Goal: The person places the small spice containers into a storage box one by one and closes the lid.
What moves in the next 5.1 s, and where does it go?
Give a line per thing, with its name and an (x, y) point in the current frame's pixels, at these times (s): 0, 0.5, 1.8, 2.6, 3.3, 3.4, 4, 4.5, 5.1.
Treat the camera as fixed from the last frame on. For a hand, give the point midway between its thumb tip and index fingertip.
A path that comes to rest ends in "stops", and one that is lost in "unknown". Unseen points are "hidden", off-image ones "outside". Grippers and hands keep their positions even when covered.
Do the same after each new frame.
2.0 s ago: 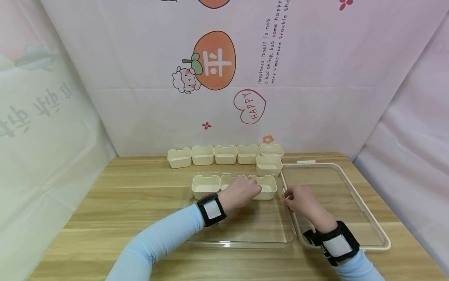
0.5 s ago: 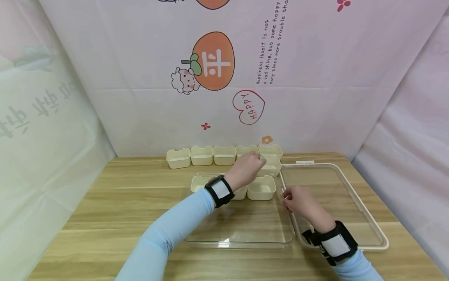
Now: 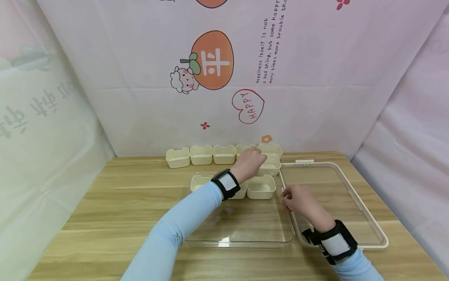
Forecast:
small cream spice container: (270, 165) (270, 165) (272, 166) (272, 166) (272, 166) (272, 165) (268, 162) (262, 162) (255, 164)
left hand: (263, 161) (264, 162) (270, 166) (269, 166) (268, 164) (267, 164) (262, 164) (256, 165) (247, 169)

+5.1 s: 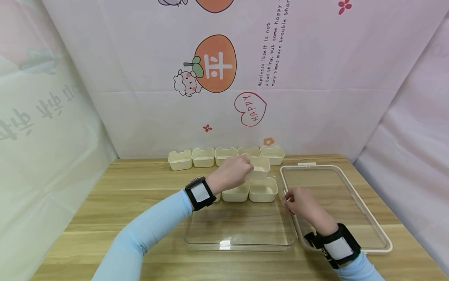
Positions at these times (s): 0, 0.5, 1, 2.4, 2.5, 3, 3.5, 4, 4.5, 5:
small cream spice container: (257, 166) (248, 170) (240, 176) (223, 195) (221, 197) (218, 203) (213, 208) (211, 207) stops
left hand: (249, 172) (240, 177) (230, 182) (211, 204) (211, 204) (207, 211) (202, 216) (201, 216) (199, 216) (197, 215)

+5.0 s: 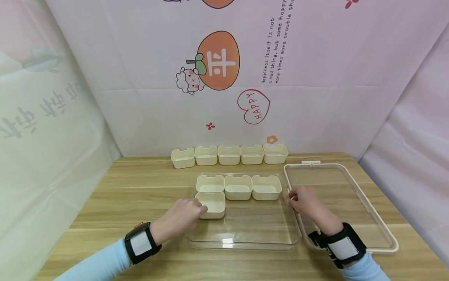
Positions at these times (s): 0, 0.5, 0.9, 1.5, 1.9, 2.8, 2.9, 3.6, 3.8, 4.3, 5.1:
left hand: (200, 214) (200, 212) (201, 211) (207, 214) (208, 205) (199, 176) (198, 173) (188, 165) (187, 162) (184, 159) (182, 162)

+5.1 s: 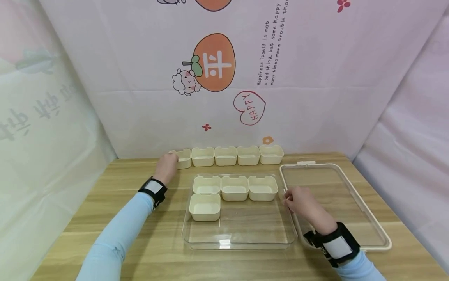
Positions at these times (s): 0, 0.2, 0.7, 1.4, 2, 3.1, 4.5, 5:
small cream spice container: (181, 159) (181, 159) (180, 159) (177, 158) (178, 157) (183, 161) (201, 168) (210, 171)
left hand: (178, 164) (178, 164) (177, 164) (176, 164) (176, 163) (180, 169) (197, 180) (205, 182)

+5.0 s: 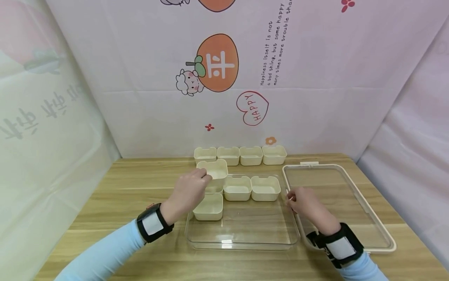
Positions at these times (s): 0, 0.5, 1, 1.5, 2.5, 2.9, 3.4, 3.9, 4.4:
small cream spice container: (213, 171) (222, 176) (231, 181) (238, 186) (247, 196) (249, 201) (248, 205) stops
left hand: (208, 181) (216, 185) (223, 191) (228, 194) (238, 203) (239, 206) stops

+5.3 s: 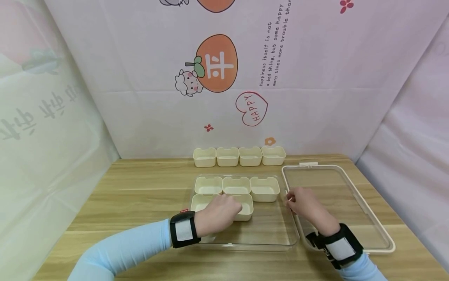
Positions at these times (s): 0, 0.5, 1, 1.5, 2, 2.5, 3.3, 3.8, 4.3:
left hand: (235, 212) (235, 211) (239, 213) (236, 200) (228, 181) (219, 169) (212, 162) (206, 159) (203, 161)

